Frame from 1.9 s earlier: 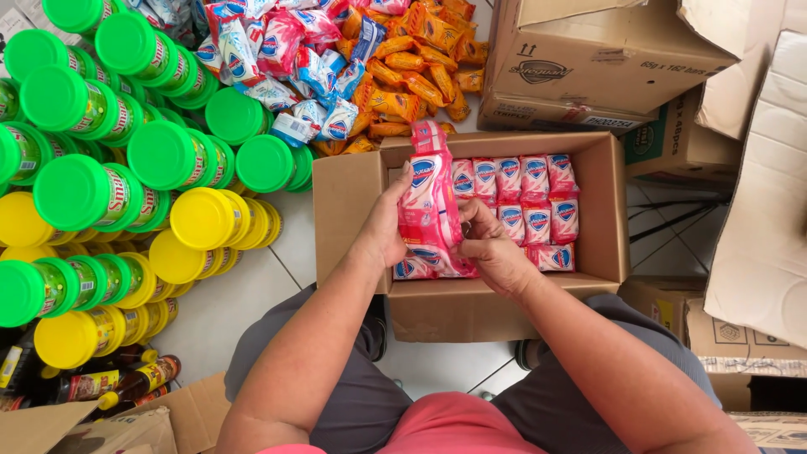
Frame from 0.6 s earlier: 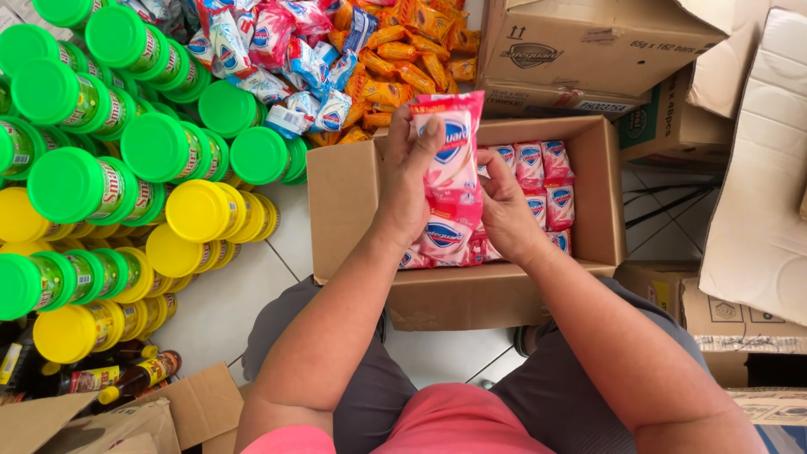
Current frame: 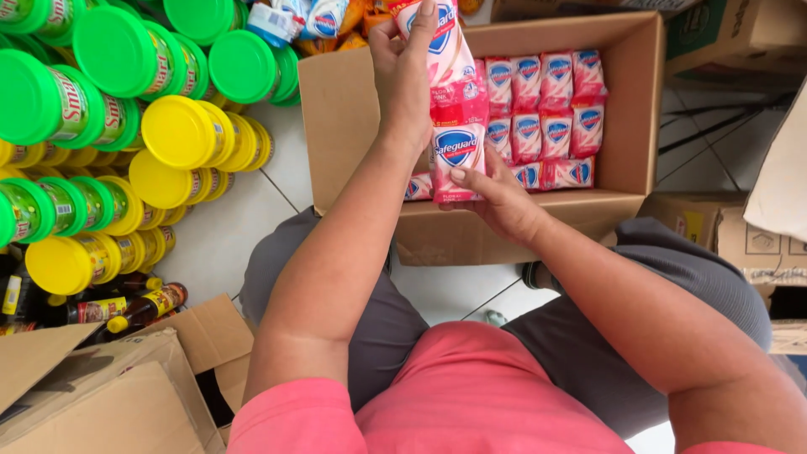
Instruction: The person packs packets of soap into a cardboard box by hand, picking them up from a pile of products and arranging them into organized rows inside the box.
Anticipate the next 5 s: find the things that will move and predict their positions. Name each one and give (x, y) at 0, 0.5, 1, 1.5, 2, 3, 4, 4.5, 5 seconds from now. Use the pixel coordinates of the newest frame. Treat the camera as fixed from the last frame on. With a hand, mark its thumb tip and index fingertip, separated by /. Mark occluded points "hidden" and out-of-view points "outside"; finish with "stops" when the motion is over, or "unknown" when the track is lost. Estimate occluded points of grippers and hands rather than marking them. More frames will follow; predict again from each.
strip of pink soap packets: (451, 101) (442, 136) (445, 133) (442, 132) (436, 133) (423, 134) (423, 134) (423, 134) hidden
strip of pink soap packets: hidden hidden hidden hidden hidden hidden outside (378, 14) (415, 75)
left hand: (422, 11)/(413, 20) (427, 83)/(431, 89) (446, 109)/(430, 100) (435, 114)/(419, 103) (438, 135)/(416, 126) outside outside outside (406, 66)/(410, 54)
right hand: (456, 174)/(457, 138) (444, 184)/(460, 170) (441, 174)/(459, 163) (465, 160)/(475, 127) (461, 158)/(459, 130) outside outside (397, 65)/(373, 40) (428, 153)/(446, 97)

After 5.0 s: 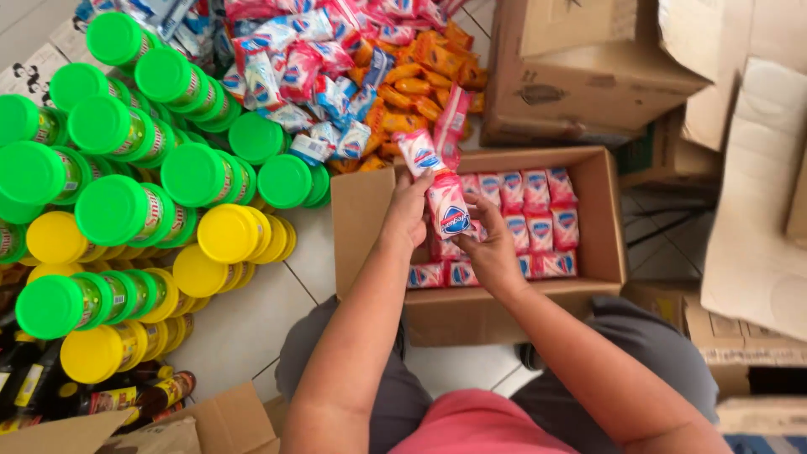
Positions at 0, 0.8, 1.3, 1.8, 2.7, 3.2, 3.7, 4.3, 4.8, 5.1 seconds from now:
strip of pink soap packets: (440, 177) (482, 196) (479, 215) (470, 238) (498, 231) (464, 230) (463, 231) (461, 233) (435, 241) (419, 231)
left hand: (432, 169)/(433, 161) (478, 186)/(480, 169) (470, 199)/(469, 192) (469, 203)/(474, 200) (514, 253)/(507, 193) (445, 177)/(442, 164) (459, 181)/(439, 162) (447, 181)/(420, 176) (438, 206)/(424, 198) (425, 204)/(402, 195)
right hand: (452, 236)/(467, 193) (499, 220)/(475, 212) (479, 249)/(479, 220) (471, 293)/(468, 247) (497, 234)/(496, 207) (498, 232)/(470, 226) (472, 258)/(467, 220) (465, 261)/(450, 249) (436, 266)/(434, 266) (421, 257)/(428, 252)

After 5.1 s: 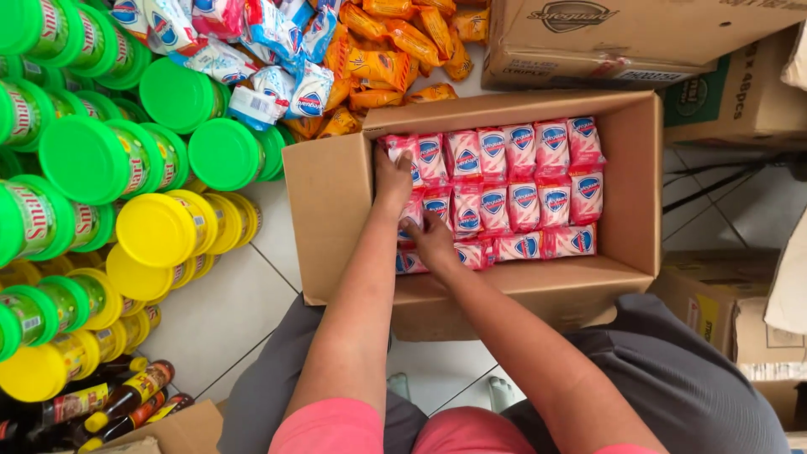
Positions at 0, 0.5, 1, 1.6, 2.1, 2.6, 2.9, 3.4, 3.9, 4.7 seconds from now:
strip of pink soap packets: (402, 187) (397, 173) (393, 172) (385, 185) stops
strip of pink soap packets: hidden hidden hidden hidden outside outside (391, 6) (426, 164) (430, 179) (440, 187)
left hand: (410, 150)/(382, 139) (404, 152)/(376, 141) (417, 171)/(412, 152) outside (385, 0)/outside (381, 13)/outside (381, 41)/(394, 37) (430, 198)/(433, 186) (443, 231)/(437, 218) (374, 172)/(393, 158)
right hand: (405, 219)/(415, 210) (414, 241)/(414, 215) (434, 222)/(426, 201) outside outside outside (386, 53)/(403, 6) (456, 260)/(466, 220) (480, 194)/(460, 189) (473, 249)/(466, 218)

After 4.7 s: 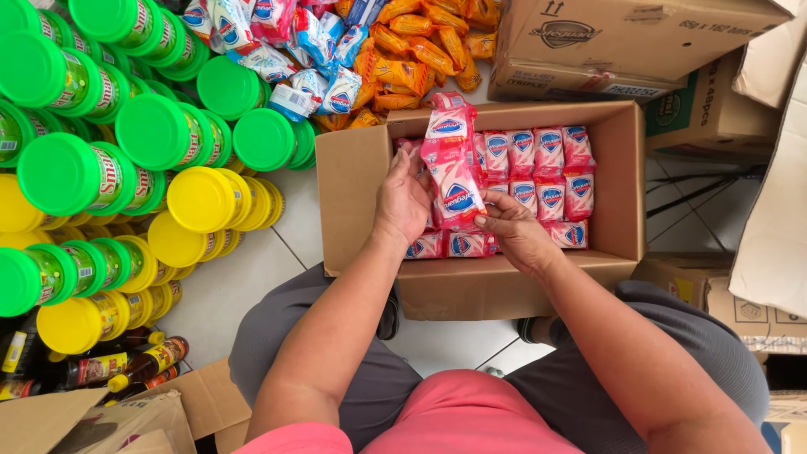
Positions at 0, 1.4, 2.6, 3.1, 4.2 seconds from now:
strip of pink soap packets: (453, 166) (450, 192) (509, 198) (442, 190) (523, 186)
left hand: (399, 150)/(414, 143) (441, 185)/(434, 158) (507, 250)/(514, 188) (429, 143)/(433, 132) (520, 147)/(503, 134)
right hand: (479, 219)/(473, 194) (461, 223)/(450, 208) (469, 204)/(463, 171) (489, 193)/(449, 200) (545, 218)/(558, 211)

